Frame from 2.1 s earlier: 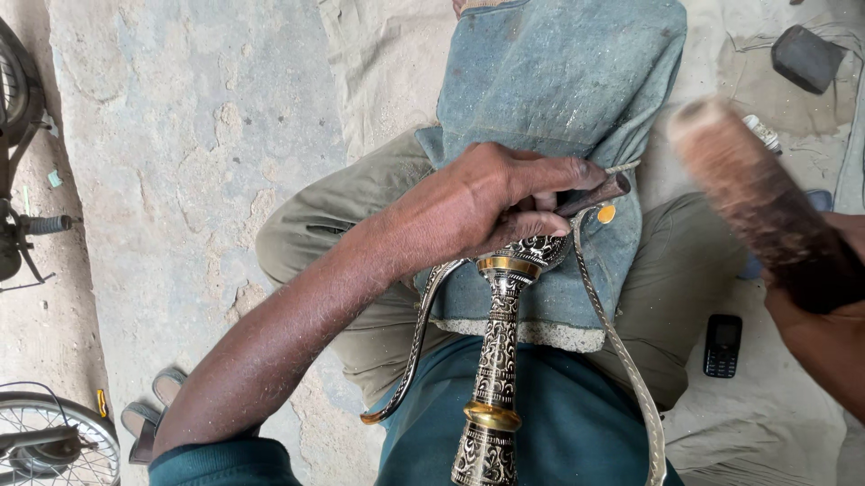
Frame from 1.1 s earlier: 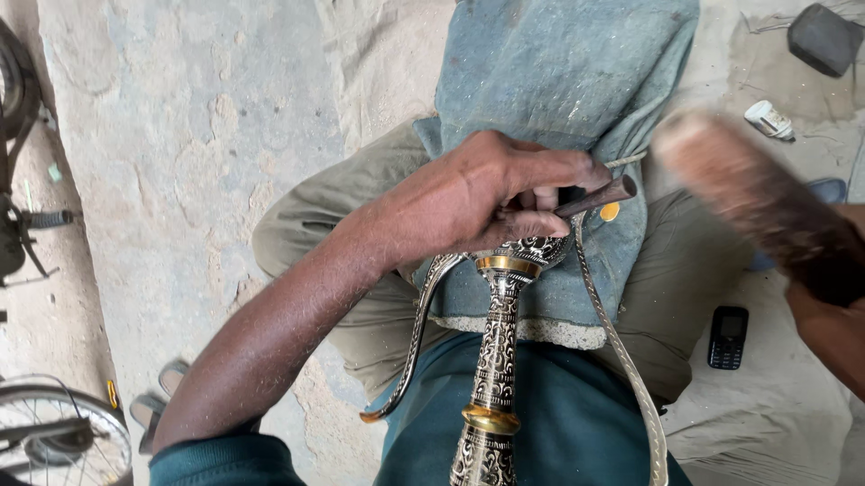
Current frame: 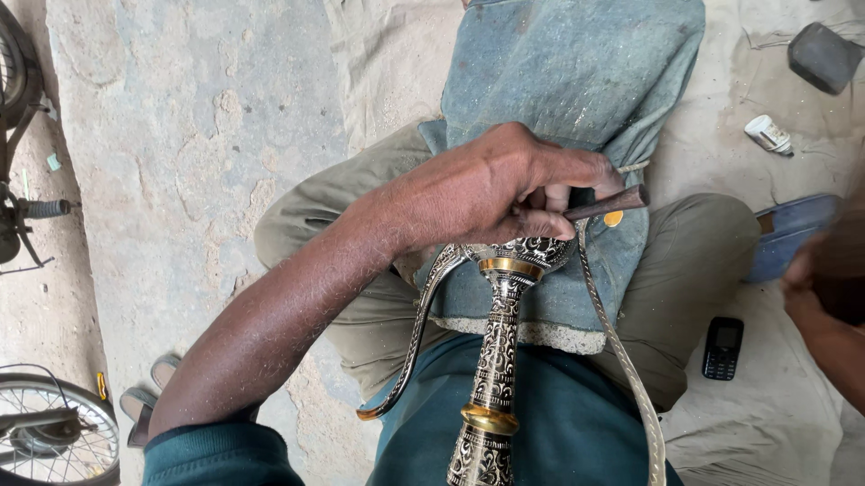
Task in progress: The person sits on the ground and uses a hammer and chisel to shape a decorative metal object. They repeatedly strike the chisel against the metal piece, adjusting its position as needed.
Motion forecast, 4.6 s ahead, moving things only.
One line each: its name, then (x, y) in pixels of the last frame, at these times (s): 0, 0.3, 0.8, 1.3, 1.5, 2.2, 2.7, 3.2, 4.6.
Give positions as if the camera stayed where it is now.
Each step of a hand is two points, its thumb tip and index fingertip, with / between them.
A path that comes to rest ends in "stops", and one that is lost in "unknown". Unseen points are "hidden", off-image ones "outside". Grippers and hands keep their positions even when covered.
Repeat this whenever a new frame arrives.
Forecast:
wooden mallet stick: (838, 250) (769, 225) outside (862, 108) (785, 204) outside (811, 164) outside (790, 273)
metal chisel: (599, 207) (594, 213) (539, 193) (556, 209) (554, 210) (568, 207) (562, 205) (567, 199) (607, 167)
left hand: (577, 239)/(628, 186) (584, 244)/(631, 198) (536, 242)/(555, 188) (536, 247)/(567, 183) (537, 248)/(567, 183) (545, 244)/(582, 178) (543, 243)/(576, 177) (548, 238)/(584, 178) (585, 207)/(606, 150)
right hand: (779, 274)/(782, 272) (789, 291)/(797, 293) (809, 252)/(823, 258) (844, 276)/(858, 279) (834, 263)/(848, 239) (831, 274)/(853, 265) (827, 269)/(846, 261) (835, 256)/(847, 250) (721, 290)/(758, 247)

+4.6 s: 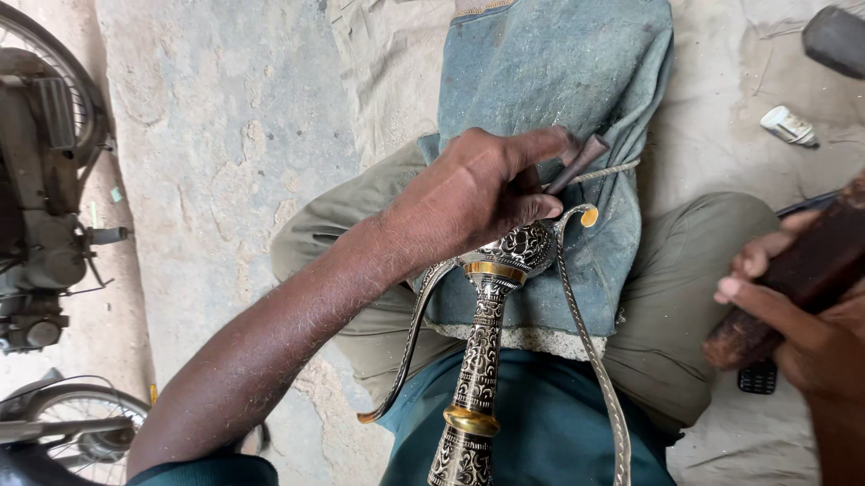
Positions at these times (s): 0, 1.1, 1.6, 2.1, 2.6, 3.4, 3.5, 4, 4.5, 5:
wooden mallet stick: (804, 270) (810, 247) (726, 214) (749, 206) (732, 211) (761, 162) (822, 243) (800, 283) (803, 292) (786, 200)
metal chisel: (573, 167) (584, 184) (584, 189) (584, 184) (584, 186) (578, 182) (579, 178) (571, 183) (568, 190) (568, 201)
left hand: (554, 209)/(571, 151) (569, 227)/(586, 162) (560, 223)/(589, 161) (564, 230)/(591, 182) (565, 233)/(607, 168) (564, 217)/(575, 150) (556, 220)/(573, 162) (561, 226)/(587, 160) (557, 228)/(601, 167) (552, 236)/(596, 180)
right hand: (730, 291)/(767, 244) (743, 261)/(756, 262) (742, 265)/(752, 254) (755, 272)/(765, 261) (754, 270)/(764, 260) (761, 240)/(764, 237) (754, 238)/(757, 236) (745, 246)/(749, 245) (739, 261)/(744, 262) (729, 261)/(736, 262)

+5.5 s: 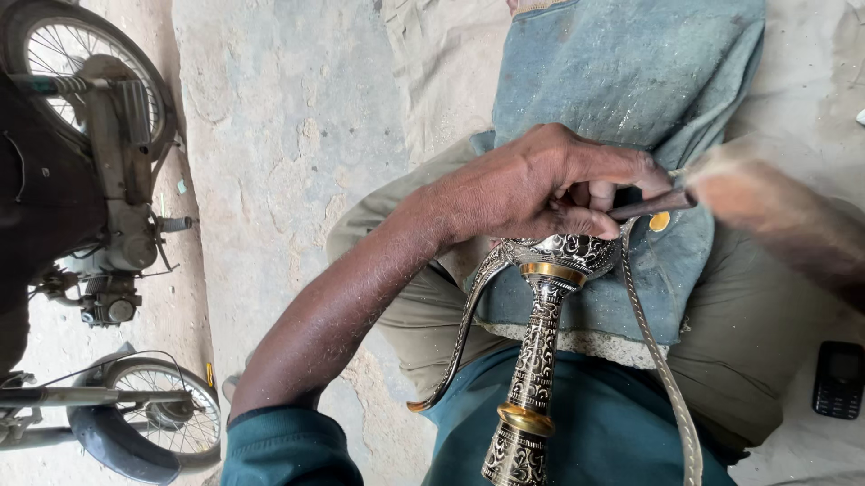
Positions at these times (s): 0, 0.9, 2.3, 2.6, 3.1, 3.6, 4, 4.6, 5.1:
wooden mallet stick: (791, 219) (780, 327) (775, 173) (736, 168) (719, 227) (716, 206) (725, 233) (836, 207) (741, 265)
metal chisel: (646, 207) (379, 236) (596, 211) (588, 210) (586, 229) (604, 222) (597, 233) (616, 227) (614, 241)
left hand: (622, 238)/(678, 187) (387, 261)/(392, 232) (612, 238)/(599, 187) (604, 239)/(593, 198) (607, 249)/(601, 202) (611, 254)/(608, 210) (613, 259)/(622, 195) (607, 266)/(623, 214) (611, 267)/(636, 213)
right hand: (816, 285)/(822, 294) (672, 293)/(705, 287) (835, 282)/(851, 268) (833, 280)/(841, 261) (801, 280)/(819, 255) (764, 262)/(769, 241) (787, 277)/(812, 248) (773, 315)/(792, 284) (780, 329)/(805, 303)

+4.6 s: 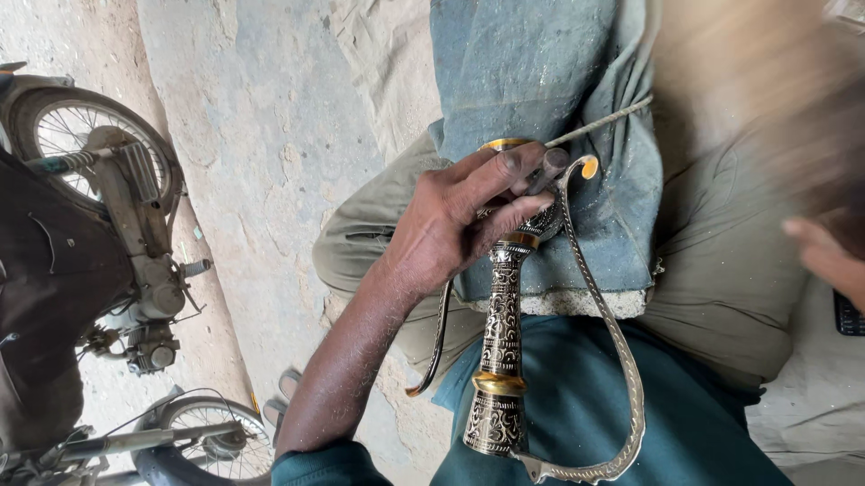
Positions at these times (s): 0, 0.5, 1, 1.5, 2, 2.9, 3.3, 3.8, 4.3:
wooden mallet stick: (791, 108) (718, 191) (738, 156) (818, 200) outside outside outside outside outside
metal chisel: (541, 175) (539, 189) (554, 180) (422, 146) (487, 168) (525, 203) stops
left hand: (541, 215)/(543, 161) (543, 216)/(552, 157) (547, 212)/(564, 152) (452, 181)/(431, 128) (494, 207)/(489, 144) (513, 229)/(540, 169) (512, 231)/(541, 172) (506, 232)/(535, 176) (510, 229)/(541, 171)
right hand: (751, 235)/(763, 199) (769, 249)/(790, 216) (772, 258)/(796, 232) (761, 261)/(790, 237) outside outside outside (791, 213)/(821, 157) outside

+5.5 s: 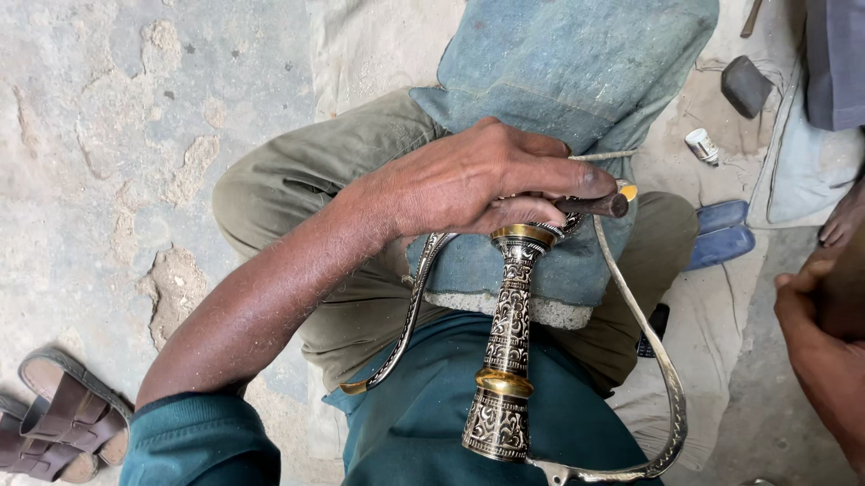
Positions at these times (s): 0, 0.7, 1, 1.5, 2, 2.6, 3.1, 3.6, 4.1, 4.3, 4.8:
wooden mallet stick: (846, 277) (783, 249) (835, 254) (759, 249) (845, 279) (749, 229) (648, 262) (639, 260) (664, 274) (656, 277) (593, 178)
metal chisel: (588, 205) (584, 206) (584, 205) (584, 203) (590, 202) (589, 194) (314, 182) (561, 139) (603, 168) (603, 171) (605, 182)
left hand: (560, 232)/(613, 184) (560, 232)/(611, 185) (559, 233)/(608, 185) (557, 230)/(607, 186) (560, 227)/(614, 184) (564, 216)/(605, 177) (318, 199)/(319, 171) (566, 187)/(560, 165) (592, 207)/(597, 170) (606, 208)/(597, 176) (601, 214)/(615, 174)
right hand: (795, 303)/(826, 297) (839, 302)/(834, 273) (835, 294)/(819, 264) (813, 290)/(806, 255) (817, 273)/(818, 236) (761, 259)/(776, 237) (603, 276)/(617, 265) (603, 278)/(609, 265) (616, 290)/(630, 277) (613, 282)/(625, 281) (639, 240)/(643, 253)

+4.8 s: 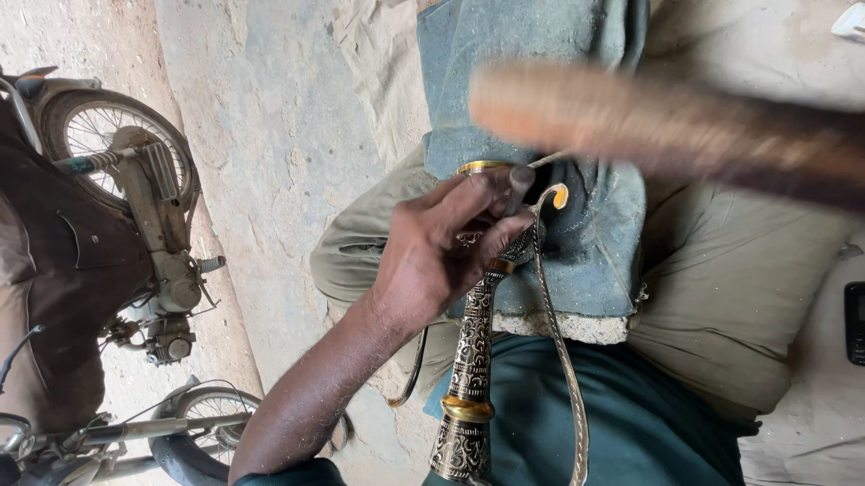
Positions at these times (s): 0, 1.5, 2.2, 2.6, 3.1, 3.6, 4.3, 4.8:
wooden mallet stick: (683, 132) (849, 265) (823, 169) (659, 284) (602, 312) (620, 266) (597, 254) (588, 244)
metal chisel: (512, 193) (555, 221) (478, 237) (474, 247) (476, 238) hidden hidden hidden
left hand: (525, 226)/(517, 183) (541, 250)/(569, 209) (508, 263)/(490, 235) (493, 275)/(474, 239) (511, 274)/(506, 234) (497, 266)/(487, 245) (500, 263)/(496, 241) (505, 266)/(507, 236)
right hand: (786, 193)/(803, 208) (775, 267)/(786, 264) (750, 295)/(768, 268) (778, 314)/(795, 276) (757, 326)/(764, 260) (794, 321)/(781, 270) (757, 309)/(749, 251) (748, 300)/(738, 248)

